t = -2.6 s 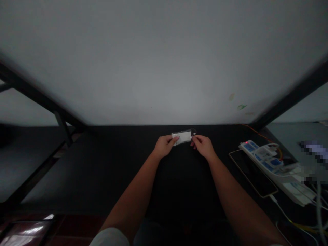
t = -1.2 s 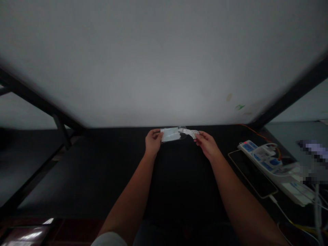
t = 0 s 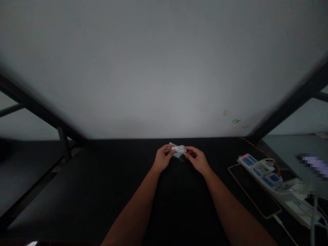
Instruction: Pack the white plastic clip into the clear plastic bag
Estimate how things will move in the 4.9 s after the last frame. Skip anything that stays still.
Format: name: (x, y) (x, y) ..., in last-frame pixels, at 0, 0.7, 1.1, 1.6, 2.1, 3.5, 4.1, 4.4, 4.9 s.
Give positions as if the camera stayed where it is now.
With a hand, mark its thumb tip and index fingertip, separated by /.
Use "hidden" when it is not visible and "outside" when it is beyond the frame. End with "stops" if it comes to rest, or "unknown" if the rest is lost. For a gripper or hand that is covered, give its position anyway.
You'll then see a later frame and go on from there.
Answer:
clear plastic bag with white backing: (178, 154) (178, 154) (178, 154) (178, 154) (178, 154) (178, 154) (176, 156) (174, 160) (183, 167)
white plastic clip: (178, 149) (181, 149) (179, 148) (180, 149) (181, 150) (182, 149) (197, 156) (200, 158) (186, 166)
left hand: (177, 150)/(175, 148) (176, 152)/(175, 148) (177, 152)/(174, 147) (177, 154)/(175, 148) (177, 150)/(176, 153) (177, 154)/(173, 145) (172, 164)/(170, 157) (171, 168)/(166, 159) (180, 178)/(177, 164)
right hand: (184, 153)/(183, 148) (186, 152)/(185, 150) (186, 153)/(184, 148) (186, 153)/(184, 148) (186, 150)/(186, 148) (187, 148)/(187, 143) (202, 156)/(204, 151) (205, 159)/(206, 154) (191, 165)/(193, 165)

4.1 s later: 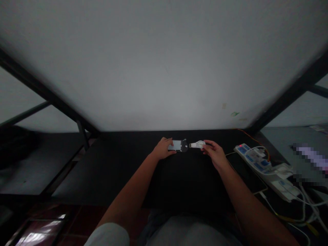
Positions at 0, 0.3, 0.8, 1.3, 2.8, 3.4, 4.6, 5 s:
clear plastic bag with white backing: (178, 146) (176, 148) (184, 154) (185, 154) (185, 145) (183, 141) stops
white plastic clip: (197, 145) (199, 147) (187, 153) (186, 154) hidden (183, 141) stops
left hand: (175, 153)/(173, 147) (174, 156)/(170, 148) (182, 163)/(179, 151) (181, 159)/(184, 151) (181, 147)/(182, 143) (173, 151)/(170, 140) (166, 169)/(162, 157) (174, 153)/(176, 141)
right hand: (202, 145)/(203, 141) (204, 147)/(205, 144) (191, 152)/(193, 152) (190, 151)/(188, 152) (192, 145)/(189, 143) (197, 151)/(195, 143) (202, 167)/(202, 155) (195, 153)/(194, 142)

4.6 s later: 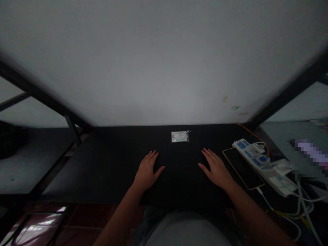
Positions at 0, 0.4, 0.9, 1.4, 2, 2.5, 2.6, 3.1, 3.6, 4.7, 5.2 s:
clear plastic bag with white backing: (180, 137) (180, 137) (180, 136) (177, 142) (177, 151) (182, 162) (183, 165) (181, 172) (171, 144) (174, 138) (174, 138)
white plastic clip: (180, 136) (180, 136) hidden hidden hidden (181, 160) (181, 164) (180, 171) (197, 145) (178, 135) (179, 132)
left hand: (162, 165)/(159, 153) (171, 148)/(173, 136) (174, 141)/(177, 134) (176, 139)/(176, 143) (175, 148)/(176, 152) (173, 160)/(174, 154) (173, 160)/(170, 153) (174, 166)/(173, 164) (164, 141)/(161, 142) (174, 135)/(174, 132) (174, 132)/(175, 132)
right hand: (200, 162)/(199, 150) (193, 148)/(192, 137) (186, 138)/(184, 135) (186, 138)/(185, 139) (192, 146)/(190, 146) (187, 159)/(188, 156) (188, 164)/(186, 159) (185, 175)/(185, 172) (202, 145)/(199, 145) (183, 135)/(183, 133) (182, 134)/(182, 131)

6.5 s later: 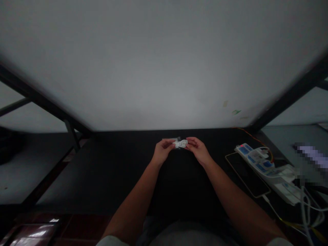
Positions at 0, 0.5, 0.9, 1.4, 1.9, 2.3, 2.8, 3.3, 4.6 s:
clear plastic bag with white backing: (174, 143) (175, 143) (175, 142) (183, 148) (183, 147) (180, 149) (180, 152) (180, 148) (177, 141)
white plastic clip: (181, 143) (188, 142) (194, 142) (182, 147) hidden hidden hidden hidden (177, 140)
left hand: (177, 144)/(174, 141) (179, 153)/(174, 136) (176, 149)/(173, 138) (184, 155)/(179, 143) (180, 150)/(180, 147) (182, 150)/(181, 149) (182, 151)/(180, 151) (180, 151)/(180, 147) (149, 176)/(147, 164)
right hand: (184, 143)/(185, 139) (191, 139)/(192, 137) (197, 140)/(198, 138) (185, 147)/(183, 145) (193, 137)/(191, 135) (188, 145)/(186, 142) (186, 147)/(185, 146) (187, 147)/(186, 145) (218, 173)/(215, 163)

